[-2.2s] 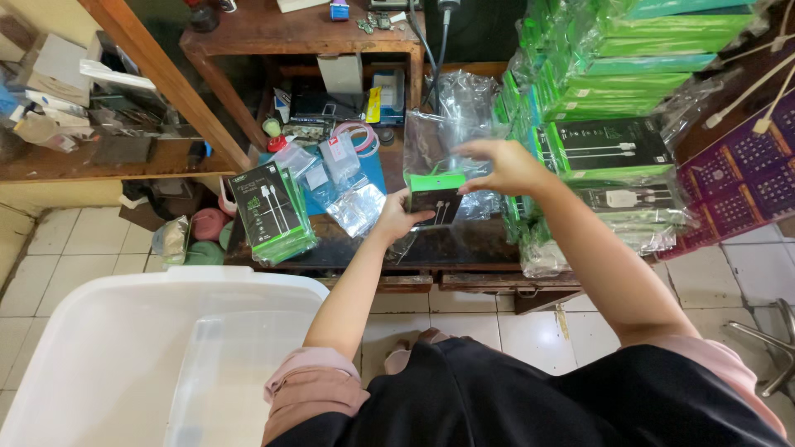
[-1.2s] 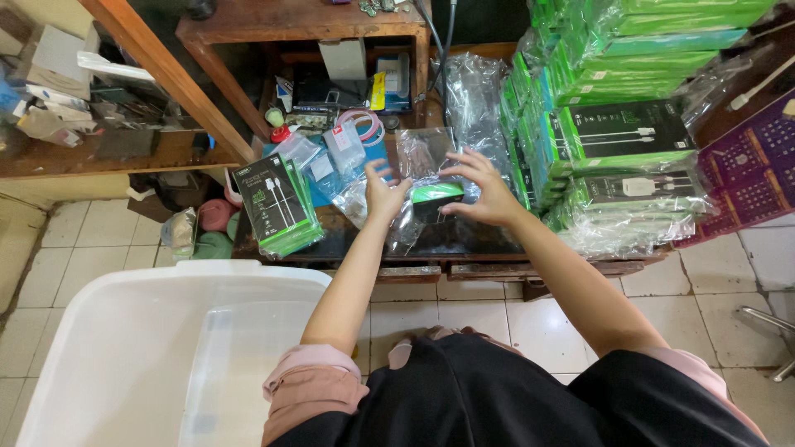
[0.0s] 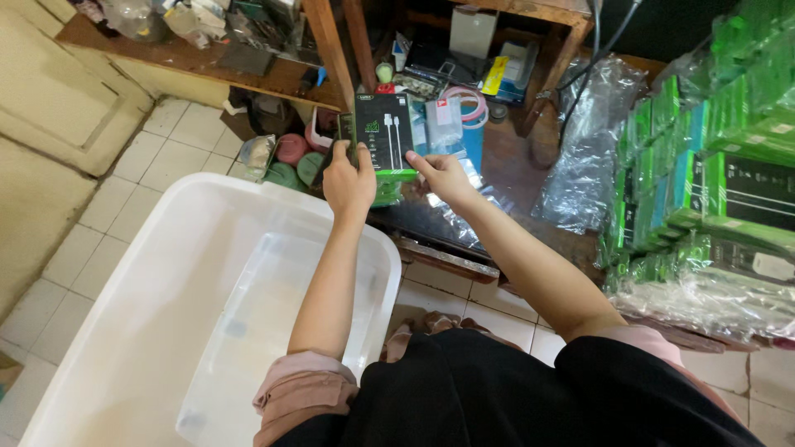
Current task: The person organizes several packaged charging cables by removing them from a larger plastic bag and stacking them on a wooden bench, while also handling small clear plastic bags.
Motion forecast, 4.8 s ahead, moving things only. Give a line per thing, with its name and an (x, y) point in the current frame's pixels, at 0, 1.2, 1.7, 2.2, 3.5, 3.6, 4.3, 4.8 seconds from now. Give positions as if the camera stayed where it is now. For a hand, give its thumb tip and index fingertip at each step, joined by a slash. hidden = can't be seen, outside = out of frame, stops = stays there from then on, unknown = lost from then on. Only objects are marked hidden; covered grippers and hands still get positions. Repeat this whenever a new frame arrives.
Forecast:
black and green cable box: (384, 134) (371, 147) stops
clear plastic bag: hidden (488, 213) (504, 213) (538, 191) (582, 169) (577, 171) (497, 209) (555, 203)
shiny stack of clear plastic bags: (462, 217) (462, 217) (505, 174) (521, 231) (498, 153) (499, 140) (510, 148) (510, 148)
small clear packets with red label: (441, 124) (441, 124) (441, 124) (441, 124) (460, 105) (463, 93) (451, 107) (460, 112)
left hand: (362, 143)/(354, 142) (482, 234)/(481, 204) (488, 226)/(484, 202) (483, 214)/(477, 192) (437, 85)/(429, 85) (430, 70)/(422, 72) (451, 114)/(432, 99) (547, 142)/(538, 116)
right hand: (410, 155)/(416, 179) (495, 226)/(495, 215) (529, 197)/(535, 195) (568, 162)/(574, 161) (630, 150)/(637, 150) (617, 157)/(624, 156) (532, 239)/(534, 227) (650, 178)/(713, 145)

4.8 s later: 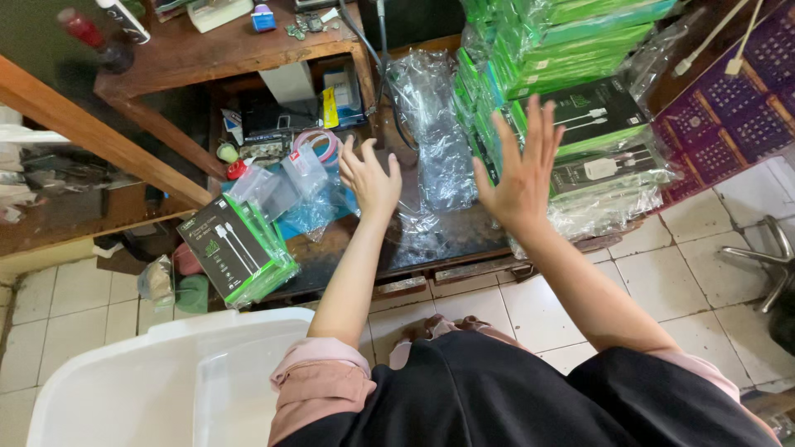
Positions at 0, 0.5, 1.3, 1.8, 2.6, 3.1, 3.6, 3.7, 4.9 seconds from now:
black and green cable box: (590, 115) (579, 122) (437, 172) (398, 162) (442, 147) (436, 189) (472, 191) (472, 186) (488, 235)
crinkled clear plastic wrapper: hidden (583, 121) (438, 177) (397, 163) (454, 102) (420, 94) (443, 82) (443, 86) (446, 89)
left hand: (391, 158)/(370, 141) (470, 151)/(457, 134) (413, 164)/(410, 151) (354, 112)/(350, 123) (443, 51)/(420, 62) (408, 13)/(379, 9) (484, 146)/(470, 122) (491, 149)/(469, 127) (475, 135)/(469, 133)
right hand: (476, 157)/(500, 112) (537, 168)/(542, 113) (444, 197)/(443, 128) (426, 187)/(426, 164) (451, 205)/(431, 185) (454, 209)/(437, 202) (488, 191)/(472, 189) (491, 184)/(471, 184) (530, 236)/(513, 243)

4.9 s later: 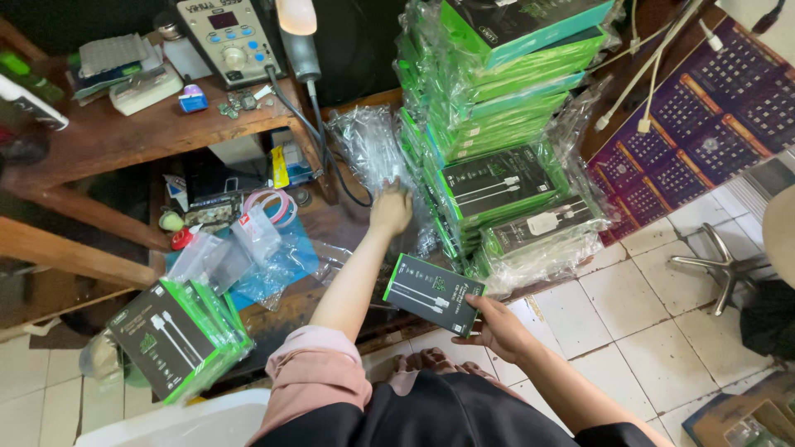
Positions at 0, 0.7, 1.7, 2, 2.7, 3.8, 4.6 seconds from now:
clear plastic bag: (335, 263) (326, 281) (295, 249) (289, 245) (300, 306) (277, 269) (303, 298)
black and green cable box: (434, 294) (413, 309) (416, 309) (425, 323) (478, 275) (345, 311) (393, 166)
crinkled clear plastic wrapper: (376, 155) (368, 204) (368, 204) (368, 204) hidden hidden hidden
left hand: (411, 193)/(406, 190) (378, 335)/(358, 292) (289, 249)/(268, 243) (260, 244)/(281, 235) (282, 257)/(292, 247) (272, 236)/(265, 219) (298, 276)/(286, 231)
right hand: (471, 296)/(457, 302) (455, 307)/(436, 310) (465, 310)/(442, 307) (474, 310)/(459, 312) (548, 259)/(524, 241) (392, 299)/(375, 248) (463, 148)/(451, 112)

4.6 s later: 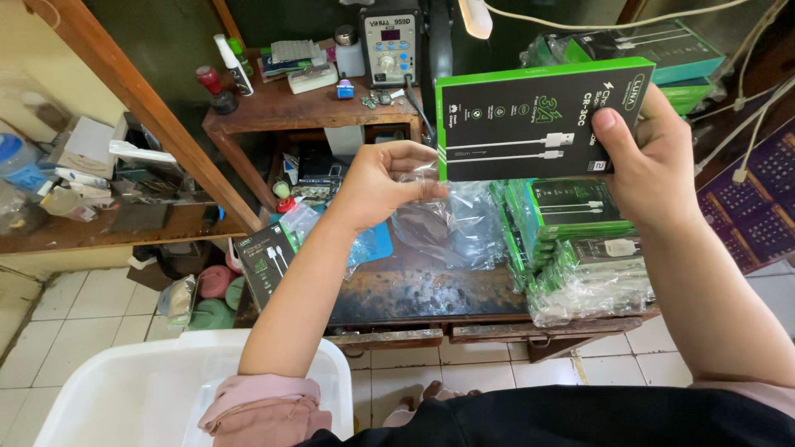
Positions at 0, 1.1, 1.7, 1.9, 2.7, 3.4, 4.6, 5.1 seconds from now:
clear plastic bag: (429, 221) (410, 236) (419, 227) (417, 234) (417, 221) (416, 224) (414, 221) (415, 228)
black and green cable box: (542, 122) (509, 154) (513, 150) (513, 149) (510, 155) (503, 162) (499, 158) (488, 154)
left hand: (442, 193)/(438, 163) (410, 154)/(427, 171) (425, 212)/(436, 163) (431, 199)/(438, 176) (427, 164)/(415, 147) (423, 163)/(423, 136) (421, 165)/(422, 143) (432, 166)/(430, 150)
right hand: (602, 111)/(595, 90) (563, 137)/(556, 116) (562, 138)/(560, 112) (563, 138)/(562, 111) (555, 149)/(556, 118) (545, 155)/(545, 127) (540, 150)/(541, 127) (521, 146)/(530, 130)

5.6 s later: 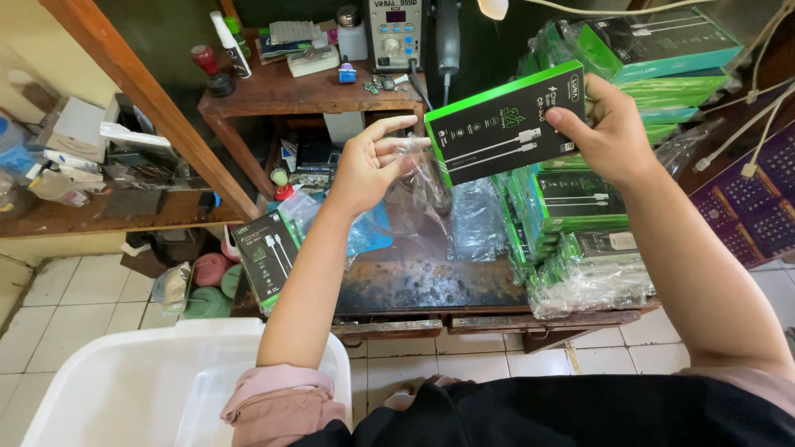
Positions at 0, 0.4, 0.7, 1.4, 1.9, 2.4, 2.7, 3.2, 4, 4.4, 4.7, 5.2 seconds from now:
clear plastic bag: (419, 199) (415, 213) (417, 210) (417, 210) (412, 218) (414, 218) (412, 217) (404, 214) (405, 211) (395, 217) (402, 214) (405, 220)
black and green cable box: (506, 124) (502, 130) (503, 127) (515, 132) (498, 153) (504, 148) (497, 155) (492, 155) (491, 151) (489, 154) stops
left hand: (415, 160)/(415, 116) (420, 168)/(416, 143) (413, 158)/(405, 150) (419, 148)/(410, 144) (415, 145)/(410, 150) (435, 192)/(425, 152) (437, 181)/(417, 139) (424, 172)/(406, 133) (416, 161)/(372, 112) (405, 162)/(391, 123) (413, 161)/(391, 121) (420, 164)/(384, 112)
right hand: (550, 114)/(550, 96) (546, 122)/(543, 107) (545, 120)/(546, 103) (560, 127)/(557, 108) (545, 142)/(536, 129) (548, 140)/(539, 122) (540, 145)/(533, 126) (536, 150)/(532, 116) (533, 149)/(532, 113) (531, 153)/(528, 119) (530, 151)/(529, 118) (533, 154)/(531, 125)

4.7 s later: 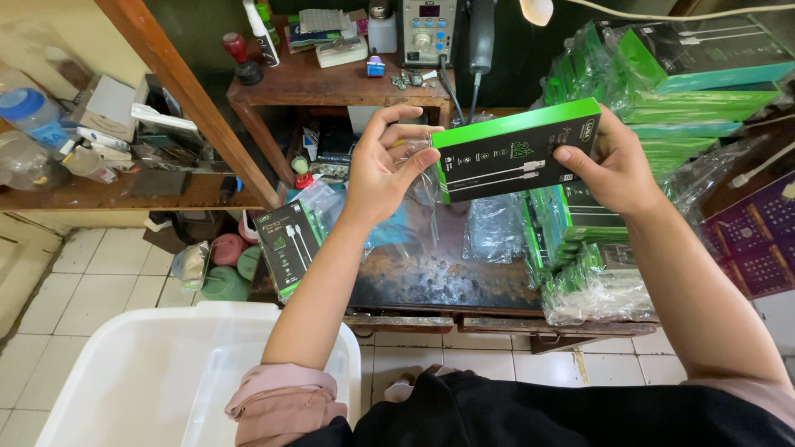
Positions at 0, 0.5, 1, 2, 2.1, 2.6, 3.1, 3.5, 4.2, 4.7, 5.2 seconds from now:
clear plastic bag: (422, 209) (425, 215) (429, 212) (421, 216) (420, 216) (423, 219) (425, 193) (437, 191) (436, 223) (459, 226) (457, 216)
black and green cable box: (515, 153) (519, 157) (518, 158) (510, 165) (508, 167) (509, 153) (537, 147) (477, 234) (492, 233) (503, 243) (506, 245)
left hand: (437, 155)/(418, 112) (444, 158)/(412, 102) (441, 156)/(415, 107) (436, 168)/(402, 119) (436, 167)/(404, 120) (450, 185)/(426, 129) (427, 179)/(426, 167) (453, 176)/(459, 178) (447, 189)/(447, 181) (450, 198)/(445, 189) (442, 218)/(435, 143)
right hand: (560, 152)/(561, 117) (562, 155)/(562, 124) (561, 157)/(560, 124) (554, 165)/(553, 130) (549, 167)/(548, 135) (554, 148)/(554, 118) (590, 131)/(580, 112) (504, 223)/(498, 201) (514, 229)/(506, 200) (523, 241)/(510, 210) (528, 241)/(511, 212)

